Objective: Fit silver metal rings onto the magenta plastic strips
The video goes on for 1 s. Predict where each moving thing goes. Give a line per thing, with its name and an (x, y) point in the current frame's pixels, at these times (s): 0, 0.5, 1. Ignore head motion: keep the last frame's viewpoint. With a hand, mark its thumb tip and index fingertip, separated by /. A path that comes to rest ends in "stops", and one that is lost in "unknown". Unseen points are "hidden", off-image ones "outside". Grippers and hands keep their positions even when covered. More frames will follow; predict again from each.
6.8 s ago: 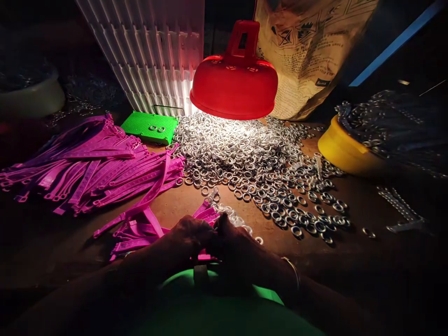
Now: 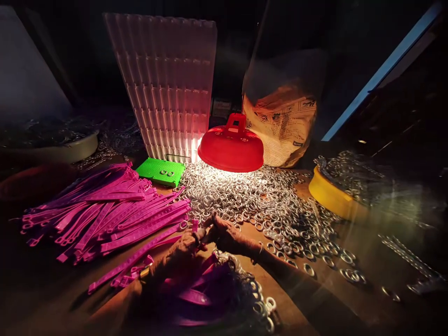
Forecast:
magenta plastic strip: (196, 233) (186, 254) (186, 254)
right hand: (208, 236)/(203, 225) (232, 230)/(227, 221) (231, 230)/(226, 223)

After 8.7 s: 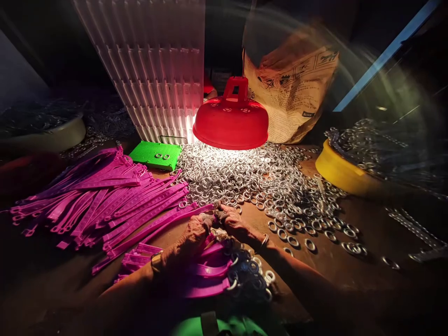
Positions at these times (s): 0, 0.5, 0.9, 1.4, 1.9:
magenta plastic strip: (207, 239) (199, 267) (222, 295) (216, 294) hidden
magenta plastic strip: (154, 231) (154, 231) (154, 231) (154, 231) (156, 240)
silver metal ring: (216, 216) (220, 256) (230, 297) hidden hidden
left hand: (220, 218)/(214, 229) (221, 244)/(208, 255) (231, 301)/(225, 324) (232, 298)/(221, 325) (193, 229)/(193, 231)
right hand: (214, 217)/(215, 218) (216, 278)/(213, 249) (223, 316)/(221, 296) (235, 315)/(221, 308) (211, 219)/(213, 218)

